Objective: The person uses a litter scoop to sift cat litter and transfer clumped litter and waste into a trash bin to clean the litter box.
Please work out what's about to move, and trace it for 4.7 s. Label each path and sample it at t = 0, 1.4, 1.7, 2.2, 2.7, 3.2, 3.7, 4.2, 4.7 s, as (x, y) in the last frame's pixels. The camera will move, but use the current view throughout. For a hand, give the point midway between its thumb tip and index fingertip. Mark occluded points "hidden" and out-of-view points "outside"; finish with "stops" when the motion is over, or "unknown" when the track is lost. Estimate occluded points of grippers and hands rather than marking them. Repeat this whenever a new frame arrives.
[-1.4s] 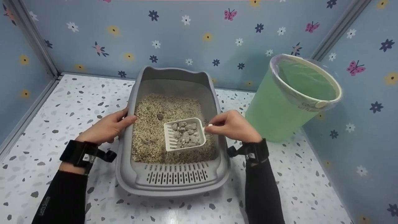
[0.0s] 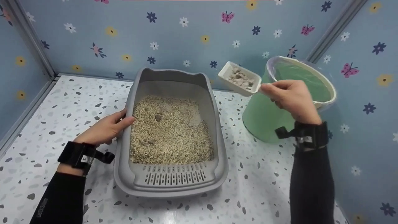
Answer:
white slotted litter scoop: (242, 80) (300, 76) (297, 76) (267, 63) (180, 98) (153, 100) (159, 117) (157, 125) (144, 129)
bunch of gray litter clumps: (241, 79) (293, 85) hidden hidden hidden hidden hidden hidden hidden
right hand: (257, 87) (316, 82) (317, 82) (284, 73) (196, 96) (165, 97) (172, 116) (172, 119) (158, 121)

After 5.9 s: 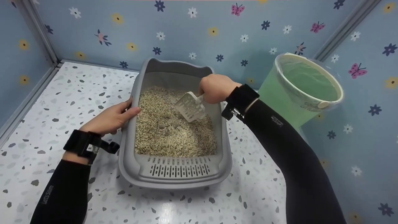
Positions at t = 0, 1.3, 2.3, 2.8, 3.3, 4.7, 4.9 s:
white slotted litter scoop: (191, 106) (180, 110) (168, 120) (161, 121) (158, 121) (169, 104) (177, 101)
bunch of gray litter clumps: hidden hidden hidden hidden hidden (164, 104) (172, 101)
right hand: (204, 95) (180, 88) (178, 109) (172, 113) (170, 115) (187, 104) (196, 101)

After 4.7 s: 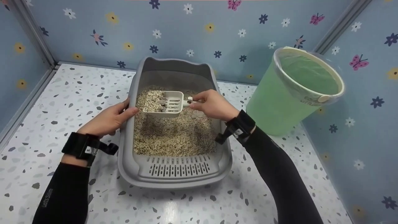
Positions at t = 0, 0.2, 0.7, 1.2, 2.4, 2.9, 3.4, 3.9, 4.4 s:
white slotted litter scoop: (167, 103) (175, 100) (190, 97) (190, 99) (187, 116) (198, 109) (204, 109) (192, 118) (189, 121)
bunch of gray litter clumps: (162, 103) (169, 100) (184, 96) (186, 99) (185, 116) (189, 112) (199, 113) (196, 118) (192, 119)
right hand: (185, 102) (194, 99) (207, 100) (208, 102) (209, 109) (215, 107) (218, 106) (211, 112) (210, 111)

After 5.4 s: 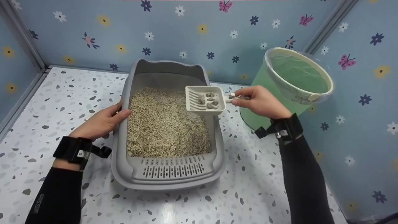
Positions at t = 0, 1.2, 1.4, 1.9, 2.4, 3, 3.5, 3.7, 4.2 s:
white slotted litter scoop: (208, 100) (295, 64) (294, 67) (294, 62) (250, 55) (175, 102) (168, 116) (167, 117) (178, 118)
bunch of gray litter clumps: (208, 100) (296, 67) (292, 77) hidden hidden hidden hidden hidden hidden
right hand: (226, 98) (310, 72) (311, 72) (315, 75) (267, 71) (191, 105) (181, 119) (181, 120) (190, 102)

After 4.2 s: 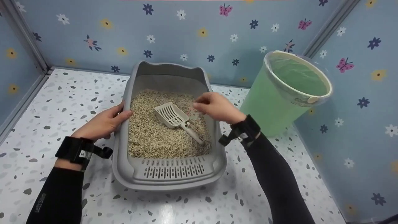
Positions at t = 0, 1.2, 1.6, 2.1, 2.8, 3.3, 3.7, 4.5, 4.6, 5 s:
left hand: (125, 102) (126, 109) (118, 123) (111, 113) (102, 111) (99, 128) (94, 121) (97, 117) (99, 122) (99, 115)
right hand: (190, 103) (213, 118) (212, 110) (217, 114) (223, 115) (226, 111) (228, 113) (228, 113) (226, 109) (227, 114)

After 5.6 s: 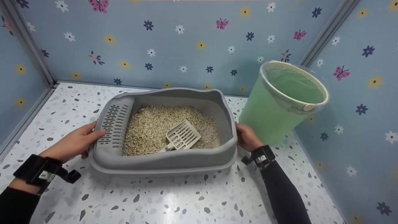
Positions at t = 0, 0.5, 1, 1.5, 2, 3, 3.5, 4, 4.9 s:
gray plastic litter box: (166, 132) (167, 133) (168, 135) (170, 135) (172, 134) (174, 137) (173, 138) (175, 138) (177, 137)
left hand: (100, 122) (95, 132) (94, 127) (99, 142) (97, 127) (109, 130) (111, 122) (118, 121) (126, 123)
right hand: (227, 125) (224, 119) (227, 122) (226, 116) (228, 118) (223, 116) (219, 125) (217, 127) (212, 129)

